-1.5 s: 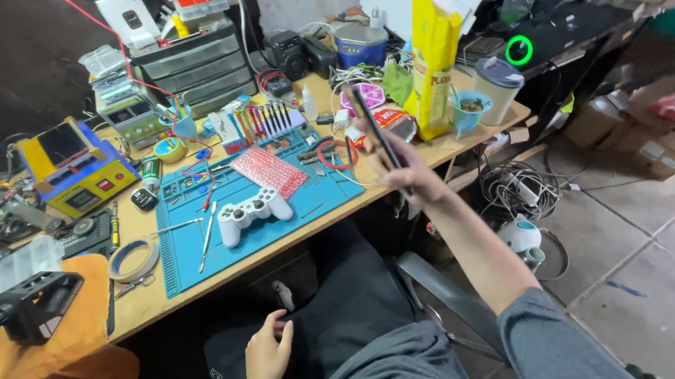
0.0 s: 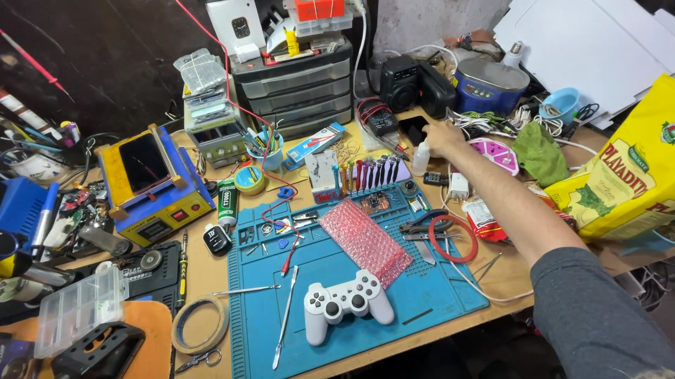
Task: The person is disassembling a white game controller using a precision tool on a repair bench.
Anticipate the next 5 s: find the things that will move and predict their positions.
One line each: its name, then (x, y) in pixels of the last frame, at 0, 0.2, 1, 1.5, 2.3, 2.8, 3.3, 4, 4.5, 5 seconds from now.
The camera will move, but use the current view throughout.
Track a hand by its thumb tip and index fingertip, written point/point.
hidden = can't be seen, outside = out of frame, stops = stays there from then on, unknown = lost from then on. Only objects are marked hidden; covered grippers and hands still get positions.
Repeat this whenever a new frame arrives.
white game controller: (347, 302) (347, 302) (347, 302) (336, 302) (325, 299) (350, 328) (341, 346) (336, 314) (358, 360) outside
pink bubble wrap pouch: (365, 241) (365, 241) (365, 241) (365, 241) (365, 241) (365, 241) (365, 241) (351, 237) (356, 236) (157, 289)
right hand: (425, 150)/(418, 133) (428, 149)/(419, 135) (435, 154)/(426, 144) (332, 324)/(293, 280) (336, 329)/(319, 291) (339, 361)/(332, 311) outside/(319, 336) (359, 284)/(356, 242) (360, 288)/(363, 231) (263, 292)/(252, 245)

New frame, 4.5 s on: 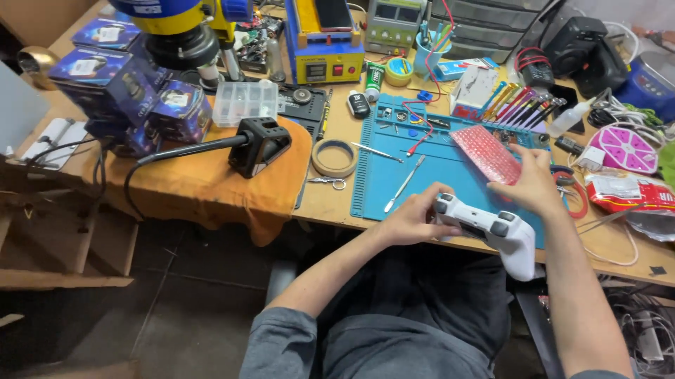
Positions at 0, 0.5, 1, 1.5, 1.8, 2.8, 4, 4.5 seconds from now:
white game controller: (485, 228) (498, 252) (449, 187) (442, 182) (454, 182) (455, 179) (444, 188) (440, 193)
pink bubble wrap pouch: (487, 156) (326, 114) (301, 134) stops
left hand: (458, 234)/(453, 202) (469, 253)/(476, 218) (447, 196)/(427, 177) (446, 215)/(435, 166) (446, 211)/(438, 167) (446, 209)/(436, 163) (440, 200)/(428, 177) (433, 199)/(423, 172)
right hand: (490, 188)/(511, 146) (457, 133)/(458, 95) (513, 185)/(487, 173) (491, 199)/(498, 176) (507, 197)/(511, 174) (495, 204)/(510, 172) (499, 202)/(493, 178) outside

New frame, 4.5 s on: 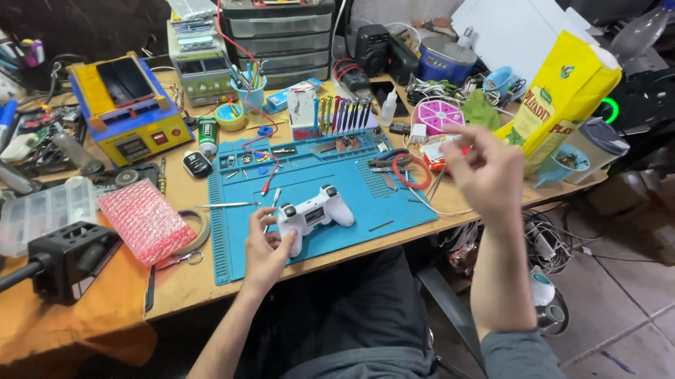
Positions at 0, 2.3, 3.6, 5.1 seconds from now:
black smartphone: (392, 98) (422, 29) (436, 21) (403, 259)
white game controller: (314, 216) (314, 239) (314, 238) (313, 218)
left hand: (293, 233)/(274, 211) (301, 251)/(277, 244) (302, 251)/(279, 239) (290, 232)/(274, 212)
right hand: (447, 147)/(442, 132) (408, 54)/(442, 16) (416, 44)/(454, 14) (432, 258)/(392, 256)

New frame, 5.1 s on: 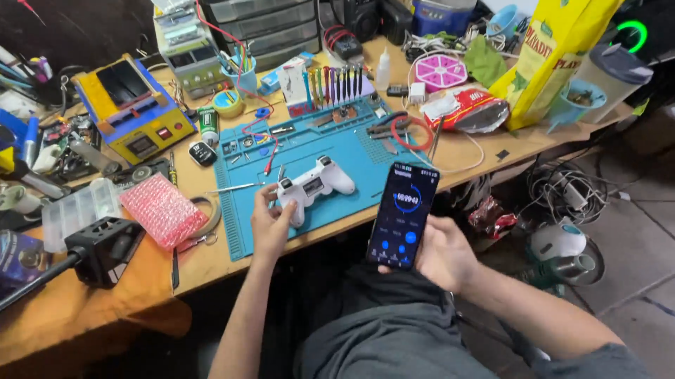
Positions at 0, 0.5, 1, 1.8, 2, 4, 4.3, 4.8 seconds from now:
black smartphone: (402, 216) (399, 302) (388, 303) (401, 285) (400, 265) (390, 312) (385, 281) (380, 285)
left hand: (292, 203)/(275, 186) (293, 204)/(276, 187) (295, 202)/(281, 188) (296, 202)/(281, 187) (296, 203)/(279, 186) (283, 211)/(282, 177) (284, 212)/(286, 179) (285, 208)/(289, 181)
right hand: (427, 210)/(388, 213) (425, 272)/(389, 286) (399, 312)/(385, 289) (423, 316)/(397, 272) (418, 310)/(395, 248) (429, 313)/(395, 296) (400, 307)/(380, 285) (409, 318)/(374, 283)

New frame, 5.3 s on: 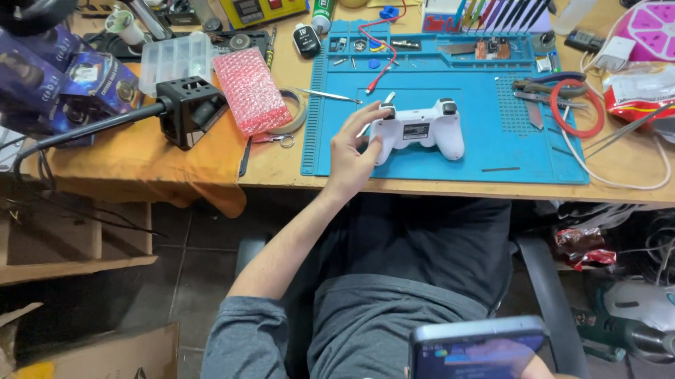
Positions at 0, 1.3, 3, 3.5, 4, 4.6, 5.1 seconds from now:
black smartphone: (475, 356) (532, 242) (536, 367) (517, 372) (499, 377) (476, 195) (435, 164)
white game controller: (416, 130) (414, 137) (413, 138) (415, 132) (415, 133) (409, 136) (396, 136)
left hand: (376, 139)/(389, 109) (376, 146)/(393, 120) (376, 146)/(383, 122) (387, 147)/(387, 103) (386, 145)/(391, 111) stops
right hand: (474, 378)/(438, 305) (521, 328)/(525, 231) outside/(535, 336) unknown

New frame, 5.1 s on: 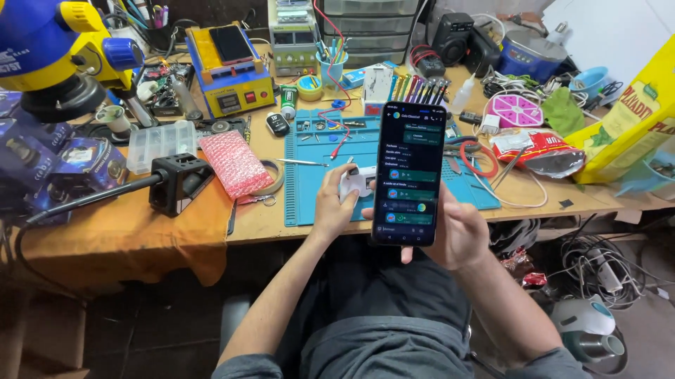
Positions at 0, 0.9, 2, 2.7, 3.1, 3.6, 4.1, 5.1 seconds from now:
black smartphone: (408, 175) (420, 159) (492, 234) (506, 229) (518, 224) (516, 222) (503, 210) (490, 184)
right hand: (450, 207)/(410, 164) (409, 194)/(396, 171) (536, 262)/(462, 195) (551, 268)/(467, 192) (564, 253)/(482, 185) (570, 249)/(483, 183) (553, 232)/(481, 170) (534, 188)/(457, 177)

